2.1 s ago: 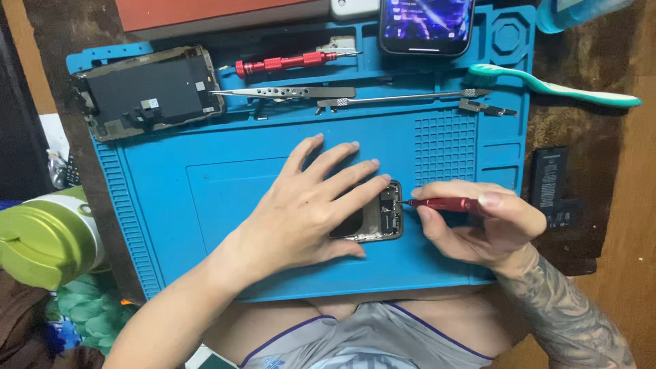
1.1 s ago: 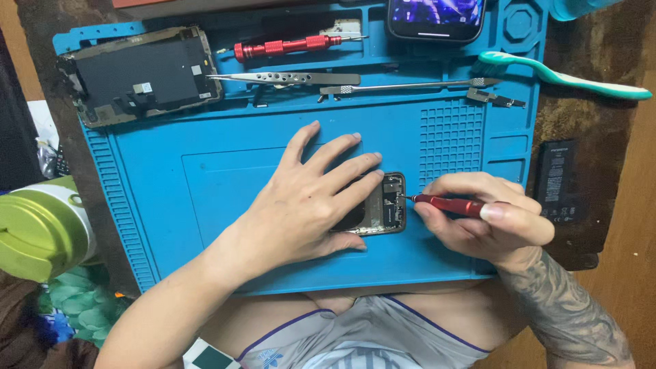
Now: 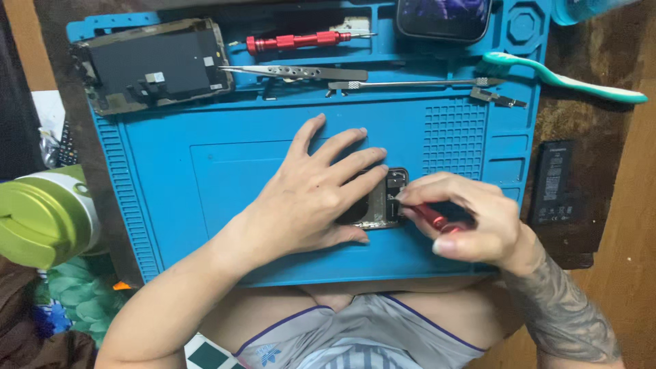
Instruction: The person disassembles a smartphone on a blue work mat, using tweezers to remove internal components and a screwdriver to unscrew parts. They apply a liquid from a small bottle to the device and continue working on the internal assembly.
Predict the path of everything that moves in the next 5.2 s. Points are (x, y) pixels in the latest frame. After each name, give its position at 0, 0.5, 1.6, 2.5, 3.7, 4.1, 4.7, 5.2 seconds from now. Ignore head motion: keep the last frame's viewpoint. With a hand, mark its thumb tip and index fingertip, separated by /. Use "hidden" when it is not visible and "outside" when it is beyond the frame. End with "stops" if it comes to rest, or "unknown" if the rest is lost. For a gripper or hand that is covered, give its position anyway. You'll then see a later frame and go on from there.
red precision screwdriver: (433, 217) (441, 204) (495, 189) (449, 213) (463, 212) (483, 203) (497, 190) (455, 198)
left hand: (362, 249)/(383, 168) (361, 247)/(384, 167) (407, 182)/(404, 183) (377, 250)/(392, 165) (377, 250)/(394, 165) (409, 194)/(395, 194) (384, 200)/(359, 182) (364, 239)/(373, 168)
right hand: (425, 225)/(411, 199) (423, 216)/(458, 220) (445, 194)/(537, 178) (416, 219)/(461, 207) (427, 211)/(503, 210) (438, 203)/(538, 209) (448, 189)/(551, 182) (420, 205)/(489, 196)

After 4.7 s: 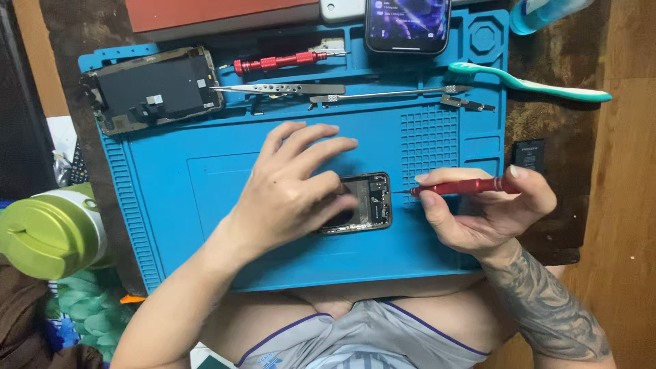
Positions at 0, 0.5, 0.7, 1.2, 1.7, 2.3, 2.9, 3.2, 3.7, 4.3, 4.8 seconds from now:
red precision screwdriver: (463, 187) (427, 196) (421, 200) (391, 217) hidden hidden (464, 187) (441, 200) (481, 178) (479, 180) (453, 199)
left hand: (363, 201)/(339, 185) (351, 240)/(354, 173) (350, 241)/(352, 173) (351, 242)/(350, 176) (350, 243)/(352, 176) (351, 241)/(354, 175) (357, 238)/(356, 177) (380, 203)/(367, 202) (392, 193)/(387, 177) (372, 196)/(374, 199) (376, 200)/(366, 191)
right hand: (423, 189)/(506, 176) (399, 205)/(451, 191) (396, 206)/(444, 197) (381, 232)/(436, 244) (427, 224)/(408, 218) (407, 212)/(375, 200) (467, 181)/(513, 159) (443, 195)/(480, 172) (502, 163)/(542, 155) (494, 166)/(538, 158) (461, 183)/(509, 174)

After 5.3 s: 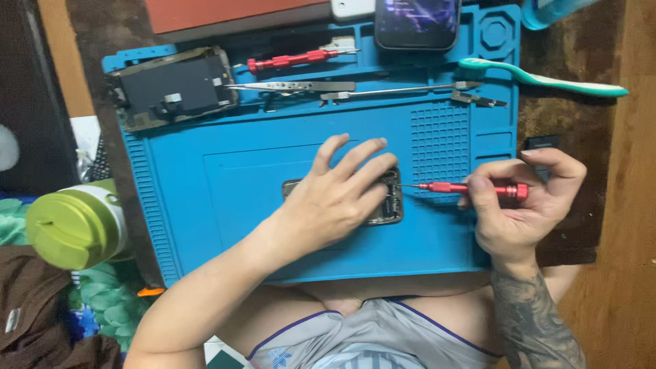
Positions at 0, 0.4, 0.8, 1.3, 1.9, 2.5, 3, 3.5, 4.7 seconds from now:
red precision screwdriver: (467, 189) (473, 183) (496, 180) (406, 212) (405, 223) (466, 213) (449, 219) (442, 224) (451, 224)
left hand: (380, 187)/(375, 191) (282, 140)/(287, 136) (262, 129)/(249, 127) (359, 239)/(351, 172) (357, 236)/(351, 171) (356, 240)/(364, 168) stops
right hand: (480, 172)/(528, 165) (487, 164)/(538, 157) (490, 185)/(539, 168) (397, 209)/(387, 194) (400, 214)/(384, 197) (426, 210)/(486, 174) (411, 215)/(475, 206) (405, 225)/(447, 220) (421, 226)/(485, 218)

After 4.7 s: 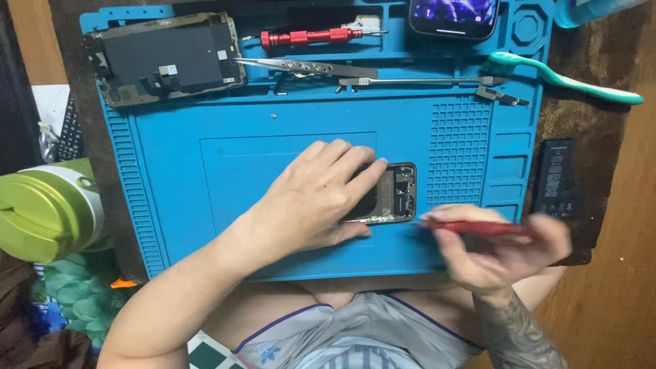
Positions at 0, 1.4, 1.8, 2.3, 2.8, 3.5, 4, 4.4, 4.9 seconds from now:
red precision screwdriver: (476, 228) (492, 223) (476, 228) (464, 234) (436, 243) (431, 239) (448, 232) (483, 224) (505, 225)
left hand: (366, 239)/(381, 165) (411, 200)/(400, 209) (395, 199)/(378, 199) (378, 235)/(398, 193) (381, 232)/(404, 194) (377, 239)/(414, 176) (378, 239)/(413, 180) (412, 228)/(397, 208) (410, 197)/(401, 201)
right hand: (439, 227)/(518, 224) (456, 216)/(543, 219) (438, 222)/(517, 231) (430, 228)/(503, 240) (403, 235)/(446, 250) (412, 237)/(450, 255) (433, 230)/(482, 235) (461, 226)/(539, 218) (481, 223)/(555, 220)

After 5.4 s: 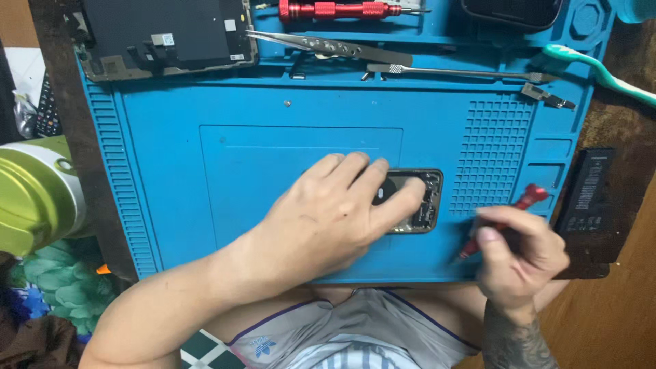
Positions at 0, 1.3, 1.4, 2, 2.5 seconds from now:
red precision screwdriver: (497, 225) (465, 212) stops
left hand: (387, 186)/(410, 181) (387, 201)/(413, 200) (385, 194)/(401, 192) (397, 216)/(422, 197) (395, 219)/(420, 198)
right hand: (490, 226)/(489, 212) (438, 209)/(442, 213) stops

